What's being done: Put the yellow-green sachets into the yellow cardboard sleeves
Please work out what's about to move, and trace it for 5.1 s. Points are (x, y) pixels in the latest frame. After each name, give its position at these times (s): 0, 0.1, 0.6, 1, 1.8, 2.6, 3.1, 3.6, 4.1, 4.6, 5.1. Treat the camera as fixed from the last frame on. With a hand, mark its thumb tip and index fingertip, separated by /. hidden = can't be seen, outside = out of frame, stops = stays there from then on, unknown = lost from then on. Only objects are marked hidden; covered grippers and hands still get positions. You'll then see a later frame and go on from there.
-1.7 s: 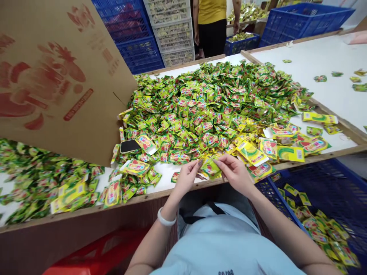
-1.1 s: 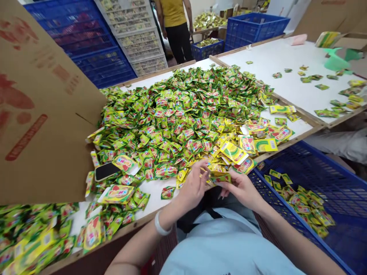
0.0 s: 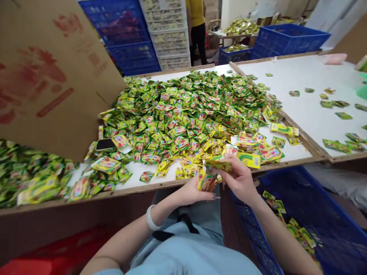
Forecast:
yellow cardboard sleeve: (206, 182) (206, 182) (206, 215) (265, 153) hidden hidden hidden hidden hidden hidden hidden
yellow cardboard sleeve: (231, 151) (231, 151) (231, 151) (231, 151) (231, 151) (230, 150) (183, 160) (187, 177) (192, 195) (291, 103) (291, 103)
bunch of yellow-green sachets: hidden hidden hidden hidden (176, 164) (235, 193) (215, 168) (181, 175) hidden hidden hidden
left hand: (220, 200)/(213, 187) (218, 202)/(215, 184) (207, 241)/(214, 211) (198, 171)/(201, 159) (171, 153)/(181, 157) (233, 156)/(227, 138) (187, 170)/(189, 163) unknown
right hand: (218, 169)/(217, 165) (216, 177)/(212, 176) (220, 218)/(214, 223) (272, 157)/(278, 156) (180, 168)/(182, 169) (233, 191)/(232, 192) (209, 169)/(213, 165) (184, 183)/(176, 183) (190, 203)/(186, 210) (204, 164)/(210, 165) (184, 163)/(184, 162)

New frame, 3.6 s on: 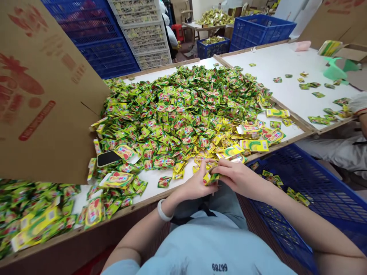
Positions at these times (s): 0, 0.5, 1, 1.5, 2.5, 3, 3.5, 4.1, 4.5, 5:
yellow cardboard sleeve: (213, 172) (220, 188) (291, 88) stops
yellow cardboard sleeve: (232, 151) (232, 151) (232, 151) (232, 151) (240, 149) (229, 156) (199, 169) (210, 181) (221, 186) (291, 89)
bunch of yellow-green sachets: hidden hidden hidden (201, 160) (250, 176) (242, 164) (243, 160) (220, 175) hidden hidden
right hand: (221, 176)/(212, 178) (230, 194)/(227, 201) (224, 156)/(228, 156) (207, 159)/(204, 159) (248, 173)/(247, 171) (242, 165)/(240, 159) (234, 160)/(236, 155) (223, 182)/(215, 182) (234, 187)/(230, 193) (217, 159)/(215, 156)

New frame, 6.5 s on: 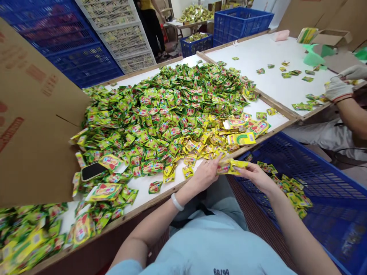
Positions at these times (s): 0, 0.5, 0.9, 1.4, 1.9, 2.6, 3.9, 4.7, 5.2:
yellow cardboard sleeve: (222, 165) (177, 169) (190, 181) (209, 187) (284, 91) (294, 77) (294, 77) hidden hidden
yellow cardboard sleeve: (241, 138) (241, 138) (241, 138) (241, 138) (241, 138) (241, 138) (218, 152) (204, 170) (216, 171)
bunch of yellow-green sachets: (237, 167) (222, 162) (208, 170) hidden hidden hidden hidden hidden hidden
bunch of yellow-green sachets: hidden hidden hidden hidden hidden (204, 148) (226, 163) (210, 163) hidden
left hand: (217, 174)/(222, 155) (199, 169)/(199, 162) (213, 190)/(208, 166) (219, 199)/(211, 165) (207, 150)/(209, 142) unknown
right hand: (237, 169)/(233, 165) (217, 170)/(217, 164) (209, 171)/(200, 172) (220, 185)/(217, 190) (265, 121)/(271, 108) (210, 150)/(212, 151) (222, 165)/(217, 162) (216, 168)/(211, 172) (224, 179)/(219, 182)

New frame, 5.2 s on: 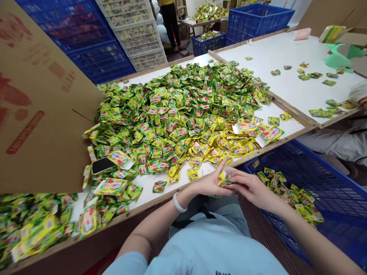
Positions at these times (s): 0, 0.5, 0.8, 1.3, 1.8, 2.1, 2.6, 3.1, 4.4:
yellow cardboard sleeve: (223, 179) (315, 97) (315, 97) (315, 97) hidden hidden hidden hidden hidden
yellow cardboard sleeve: (244, 128) (244, 128) (244, 128) (244, 128) (244, 128) (244, 128) (221, 147) (204, 168) (296, 106)
bunch of yellow-green sachets: hidden hidden hidden (193, 153) (231, 151) (255, 161) (231, 157) (222, 159) hidden
left hand: (234, 198)/(229, 161) (194, 152)/(200, 146) (184, 153)/(187, 148) (187, 153)/(191, 151) (225, 144)/(227, 144) (239, 119)/(235, 125) (216, 150)/(218, 140) (215, 181)/(210, 174) (182, 156)/(182, 144)
right hand: (230, 186)/(225, 188) (225, 123)/(227, 123) (202, 137)/(206, 135) (194, 155)/(203, 151) (233, 155)/(230, 156) (258, 163)/(254, 165) (232, 161)/(226, 156) (224, 164)/(220, 157) (297, 102)/(294, 99)

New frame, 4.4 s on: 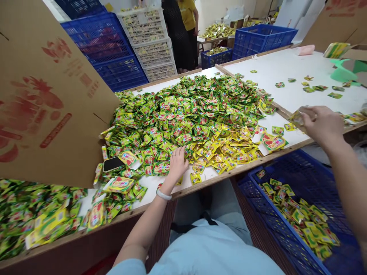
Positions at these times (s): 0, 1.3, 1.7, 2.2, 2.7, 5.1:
yellow cardboard sleeve: (273, 143) (273, 143) (275, 140) (248, 161) (212, 175) hidden
bunch of yellow-green sachets: hidden (223, 171) (291, 190) (261, 167) (234, 161) hidden
left hand: (187, 159)/(188, 147) (223, 177)/(221, 153) (265, 141)/(266, 137) (240, 162)/(241, 148) (224, 187)/(222, 183) (203, 161)/(198, 150)
right hand: (300, 113)/(298, 110) (221, 174)/(216, 172) (289, 189)/(283, 188) (259, 165)/(248, 160) (229, 166)/(229, 162) unknown

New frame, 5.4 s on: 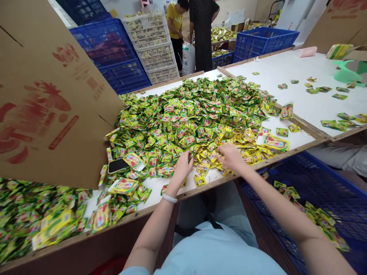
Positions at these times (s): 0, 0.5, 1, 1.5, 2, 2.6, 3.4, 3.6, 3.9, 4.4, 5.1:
yellow cardboard sleeve: (275, 142) (275, 142) (275, 142) (280, 158) (214, 168) (208, 179) (238, 169) (304, 111) (312, 106) hidden hidden
bunch of yellow-green sachets: hidden (207, 164) (277, 166) (294, 176) (229, 186) (214, 169) hidden hidden hidden hidden hidden
bunch of yellow-green sachets: hidden hidden hidden hidden hidden hidden hidden hidden hidden (217, 153) (299, 186)
left hand: (194, 158)/(192, 151) (201, 161)/(203, 161) (263, 151)/(263, 148) (267, 158)/(280, 152) (221, 166)/(220, 153) (222, 193)/(214, 158) (236, 187)/(230, 157) (208, 155)/(216, 147) (208, 148)/(213, 146) (213, 157)/(216, 156) (277, 151)/(281, 138)
right hand: (219, 153)/(223, 151) (209, 157)/(212, 160) (273, 166)/(267, 165) (291, 178)/(288, 174) (230, 185)/(227, 182) (219, 176)/(220, 182) (257, 164)/(254, 167) (281, 120)/(284, 116) (212, 165)/(211, 158) (219, 149)/(219, 155) (292, 187)/(289, 186)

